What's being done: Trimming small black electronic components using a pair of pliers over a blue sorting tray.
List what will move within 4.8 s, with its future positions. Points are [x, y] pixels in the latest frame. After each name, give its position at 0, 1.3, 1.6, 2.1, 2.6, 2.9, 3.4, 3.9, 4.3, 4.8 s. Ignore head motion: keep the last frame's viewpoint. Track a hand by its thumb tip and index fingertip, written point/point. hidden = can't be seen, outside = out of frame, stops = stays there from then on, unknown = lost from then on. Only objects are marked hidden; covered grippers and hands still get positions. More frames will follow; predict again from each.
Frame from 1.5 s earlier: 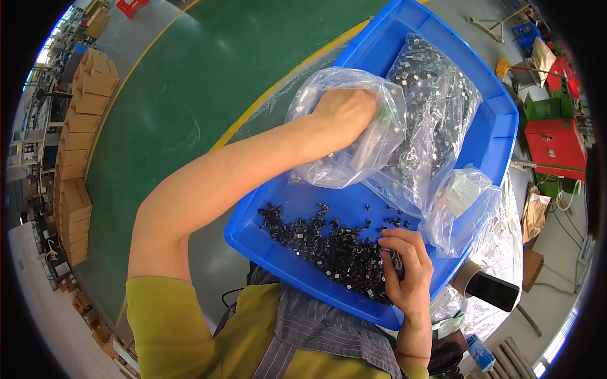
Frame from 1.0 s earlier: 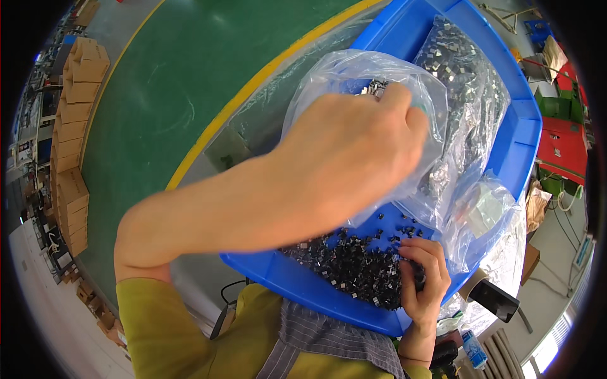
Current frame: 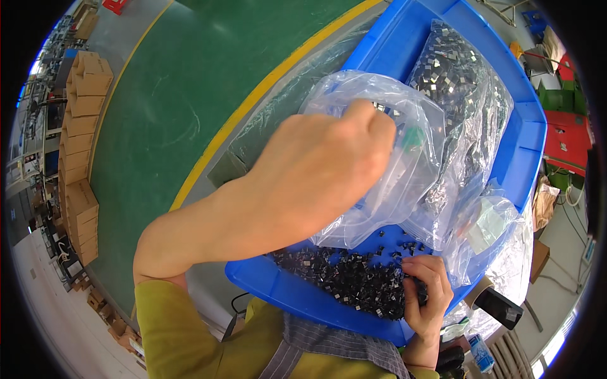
clear plastic bag with a few metal shells and a green sticker: [389, 161] [389, 161] [389, 161] [389, 161] [389, 161] [389, 161] [389, 161] [389, 161] [371, 174] [386, 197]
cutting pliers with black and blue handles: [420, 291] [413, 291] [413, 290] [412, 294] [370, 298] [351, 313] [352, 322] [356, 306] [404, 287] hidden
small silver metal shell: hidden hidden hidden [400, 251] [439, 271] [493, 289] hidden hidden hidden hidden
left hand: [343, 147]/[367, 130] [382, 117]/[378, 113] [371, 118]/[369, 112] [392, 255]/[382, 244] [428, 277]/[430, 270] [491, 294]/[486, 285] [490, 269]/[488, 265] [348, 143]/[363, 87] [318, 166]/[307, 111] [318, 215]/[299, 116]
right hand: [404, 278]/[408, 266] [401, 285]/[405, 271] [400, 282]/[405, 269] [401, 284]/[405, 277] [375, 300]/[377, 292] [368, 313]/[370, 305] [368, 319]/[370, 312] [373, 311]/[372, 301] [394, 285]/[396, 270] [393, 299]/[397, 273]

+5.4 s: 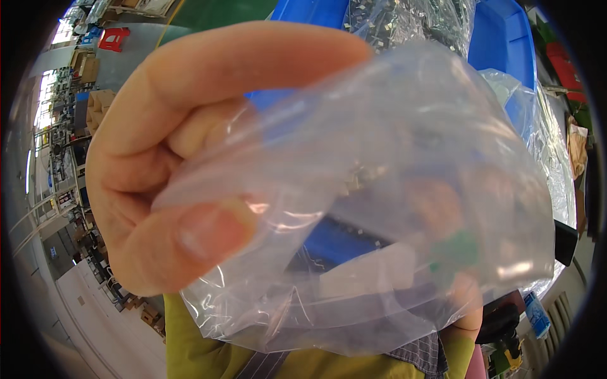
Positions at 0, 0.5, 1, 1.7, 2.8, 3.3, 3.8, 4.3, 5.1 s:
clear plastic bag with a few metal shells and a green sticker: [370, 208] [425, 290] [384, 281] [374, 264] [367, 259] [386, 268] [392, 261] [396, 272] [377, 264]
left hand: [277, 125]/[291, 43] [480, 273]/[453, 151] [474, 41]/[353, 20] [277, 151]/[307, 92] [356, 219]/[393, 222] [354, 177]/[397, 192] [360, 169]/[408, 183] [353, 152]/[420, 163] [295, 123]/[384, 127]
right hand: [405, 227]/[410, 184] [431, 245]/[433, 204] [391, 262]/[404, 205] [415, 251]/[422, 208] [408, 240]/[432, 188] [429, 242]/[459, 196] [425, 335]/[483, 250] [483, 275]/[504, 236] [491, 286]/[522, 247]

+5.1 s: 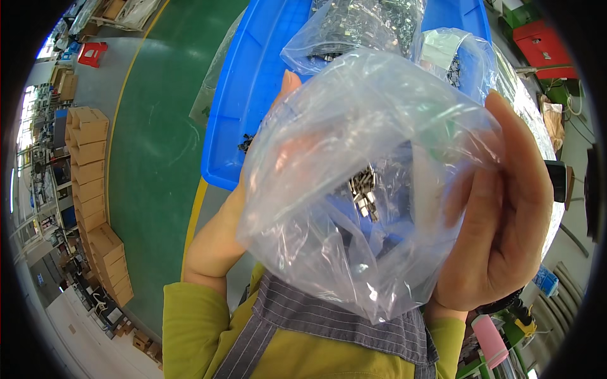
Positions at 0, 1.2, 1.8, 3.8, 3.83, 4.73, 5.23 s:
clear plastic bag with a few metal shells and a green sticker: [365, 185] [362, 180] [227, 37] [251, 25] stops
cutting pliers with black and blue handles: hidden hidden [385, 159] [433, 151] [447, 157] [497, 195] [495, 191]
left hand: [261, 77]/[345, 72] [274, 168]/[248, 75] outside [360, 133]/[357, 139] [352, 130]/[348, 137] [324, 124]/[346, 103] [316, 103]/[326, 72]
right hand: [498, 167]/[507, 108] [490, 189]/[511, 137] [451, 200]/[454, 179] [438, 181]/[444, 137] [444, 183]/[452, 138] [466, 187]/[465, 170] [461, 188]/[462, 169]

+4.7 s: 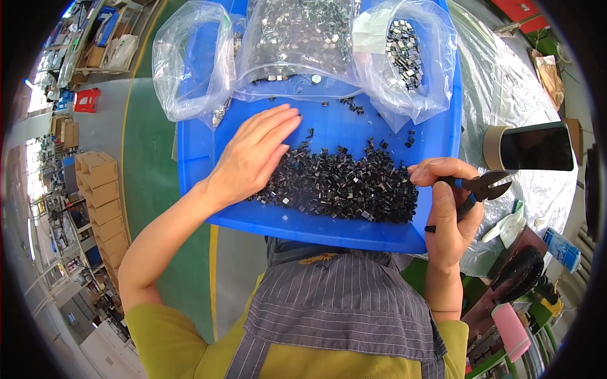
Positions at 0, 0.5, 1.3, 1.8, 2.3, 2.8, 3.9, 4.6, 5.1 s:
cutting pliers with black and blue handles: [471, 189] [470, 185] [467, 179] [505, 191] [499, 188] [496, 183] [454, 180] [427, 177] [350, 179]
left hand: [281, 144]/[298, 119] [273, 124]/[275, 91] [352, 136]/[364, 98] [366, 156]/[384, 129] [385, 208]/[398, 196] [317, 173]/[337, 146] [309, 78]/[312, 64] [311, 147]/[319, 150] [298, 174]/[297, 154]
right hand: [436, 183]/[432, 164] [430, 185]/[427, 164] [428, 180]/[423, 154] [488, 183]/[485, 154] [487, 178]/[486, 144] [478, 168]/[475, 136] [425, 181]/[420, 153] [404, 182]/[398, 159] [364, 198]/[345, 156]

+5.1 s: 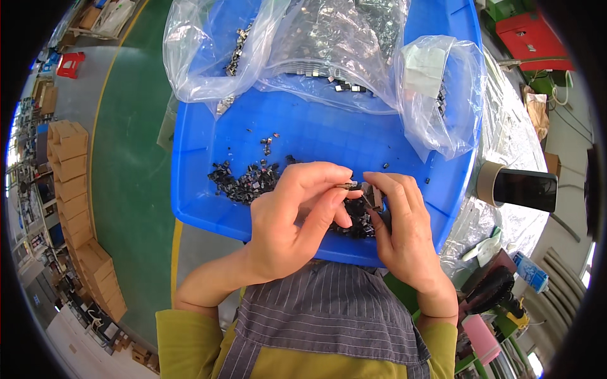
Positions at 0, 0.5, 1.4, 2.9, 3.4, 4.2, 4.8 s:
cutting pliers with black and blue handles: [375, 199] [386, 202] [384, 206] [378, 216] [364, 223] [362, 231] [364, 225]
small black and silver component: [352, 186] [370, 194] [368, 196] [362, 202] [349, 212] [349, 217] [348, 209]
left hand: [338, 192]/[339, 170] [355, 203]/[357, 185] [356, 200]/[361, 180] [353, 209]/[377, 194] [344, 216]/[365, 199] [338, 214]/[338, 196] [337, 206]/[337, 195]
right hand: [376, 216]/[371, 175] [367, 216]/[365, 182] [362, 214]/[368, 184] [355, 221]/[367, 206] [346, 232]/[349, 213] [353, 248]/[352, 230] [355, 241]/[357, 221]

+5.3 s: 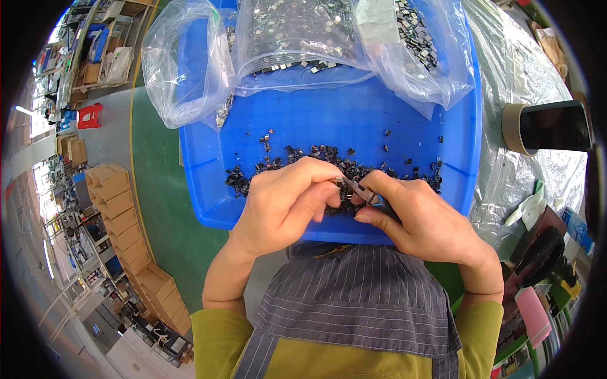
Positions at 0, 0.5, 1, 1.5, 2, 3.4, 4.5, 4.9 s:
cutting pliers with black and blue handles: [372, 198] [374, 193] [374, 195] [380, 181] [374, 183] [367, 184] [370, 199] [370, 200]
left hand: [333, 190]/[339, 180] [337, 175]/[332, 151] [334, 191]/[350, 162] [324, 188]/[327, 150] [324, 190]/[321, 154] [328, 188]/[327, 157] [327, 187]/[343, 149] [333, 186]/[345, 151]
right hand: [363, 217]/[367, 197] [357, 216]/[367, 196] [360, 213]/[358, 192] [386, 195]/[373, 165] [392, 192]/[369, 157] [375, 200]/[363, 170] [360, 220]/[354, 203] [358, 224]/[354, 207]

